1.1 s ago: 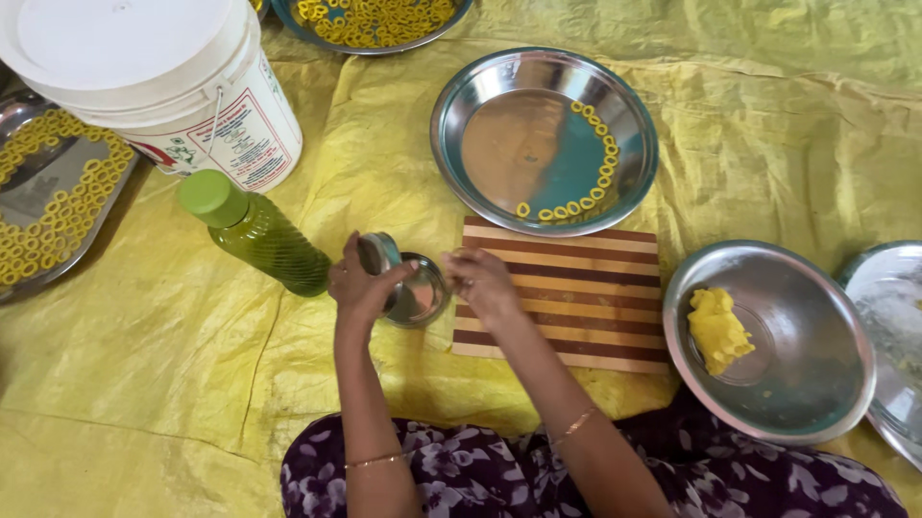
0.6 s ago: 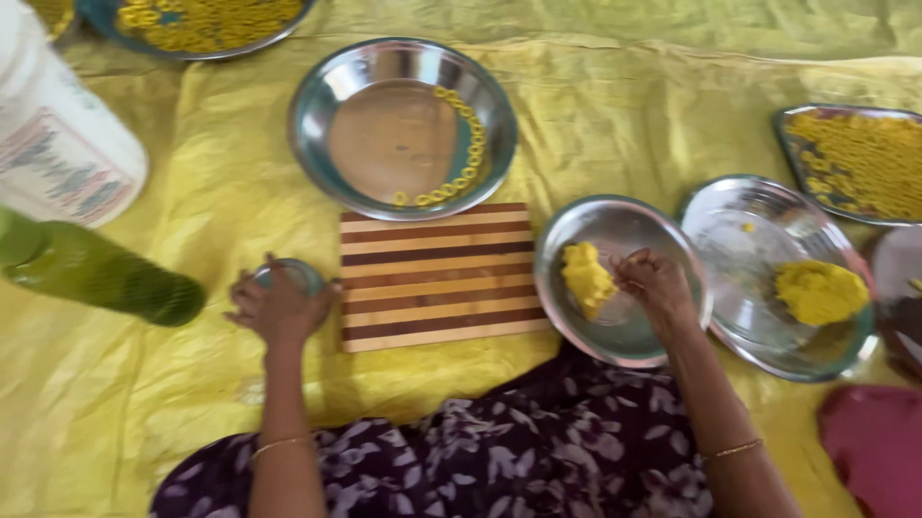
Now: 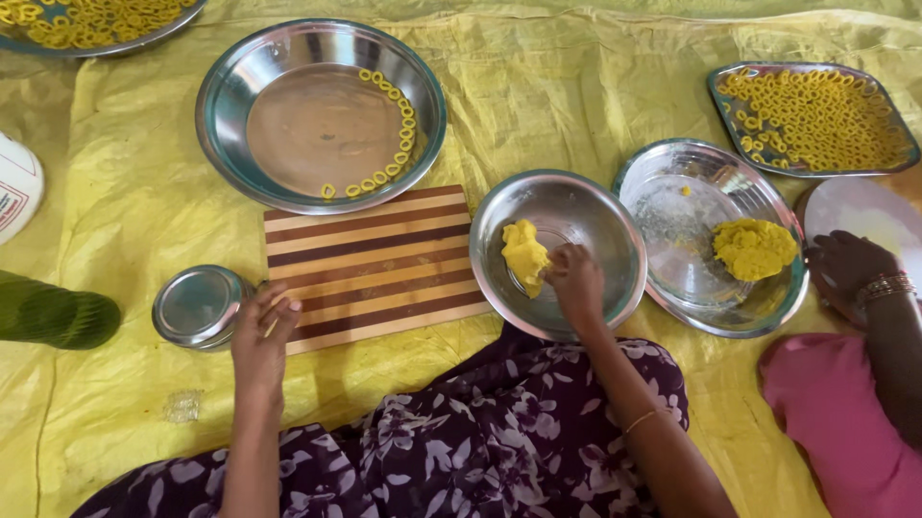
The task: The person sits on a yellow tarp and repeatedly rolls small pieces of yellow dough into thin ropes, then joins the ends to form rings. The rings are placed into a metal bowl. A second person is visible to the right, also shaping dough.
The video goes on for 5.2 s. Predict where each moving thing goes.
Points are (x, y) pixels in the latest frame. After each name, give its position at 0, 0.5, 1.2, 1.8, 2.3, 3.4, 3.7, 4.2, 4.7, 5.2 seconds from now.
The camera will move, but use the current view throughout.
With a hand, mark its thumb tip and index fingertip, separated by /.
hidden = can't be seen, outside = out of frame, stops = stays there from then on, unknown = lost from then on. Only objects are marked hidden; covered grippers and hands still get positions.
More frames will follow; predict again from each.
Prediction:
small round steel lid: (196, 304) (196, 304) (196, 304) (196, 304) (196, 304) (193, 312) (196, 304) (74, 328) (72, 337) (193, 312)
left hand: (297, 302)/(285, 286) (294, 303)/(291, 290) (292, 304)/(289, 291) (294, 303)/(293, 291) (290, 304)/(287, 291) (270, 296)/(212, 275) (261, 296)/(163, 266) (131, 304)/(37, 295) (123, 302)/(43, 306) (261, 304)/(180, 284)
right hand: (543, 272)/(555, 256) (538, 285)/(538, 269) (516, 285)/(540, 256) (542, 293)/(534, 252) (560, 273)/(546, 255) (538, 281)/(535, 268) (554, 255)/(554, 239) (196, 362)/(197, 312) (198, 318)/(197, 307) (313, 264)/(317, 261)

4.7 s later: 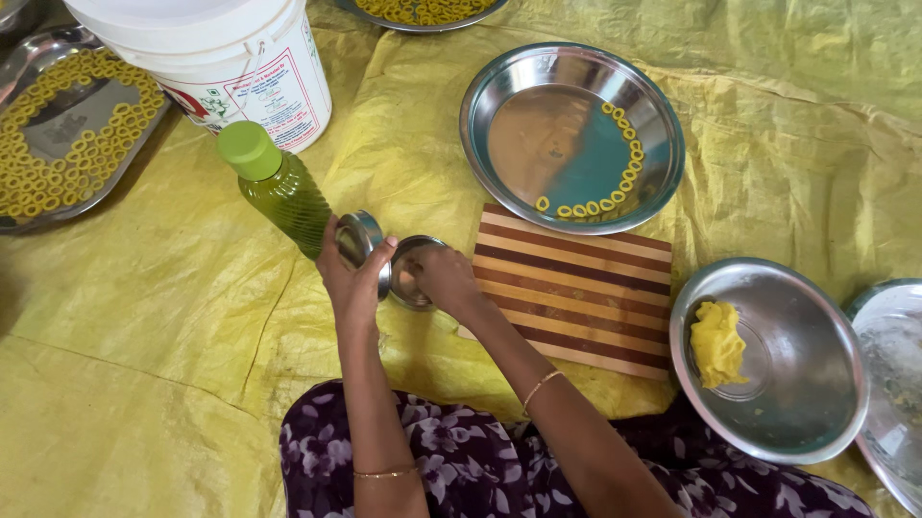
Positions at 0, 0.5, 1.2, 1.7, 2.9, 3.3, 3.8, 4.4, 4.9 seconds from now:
small round steel lid: (362, 250) (421, 263) (438, 269) stops
smooth yellow dough lump: (717, 344) (717, 344) (706, 332) (708, 328) (709, 331) (711, 339) (699, 331) (699, 338) (705, 339)
left hand: (394, 237)/(331, 215) (461, 277)/(406, 234) (435, 262)/(391, 230) (420, 250)/(391, 227) (408, 247)/(387, 231) stops
right hand: (408, 268)/(407, 258) (524, 262)/(528, 261) (715, 375)/(716, 334) (688, 372)/(696, 338) (671, 361)/(691, 337) (733, 355)/(742, 339) (682, 355)/(712, 341) (695, 361)/(702, 365) (719, 364)/(718, 354)

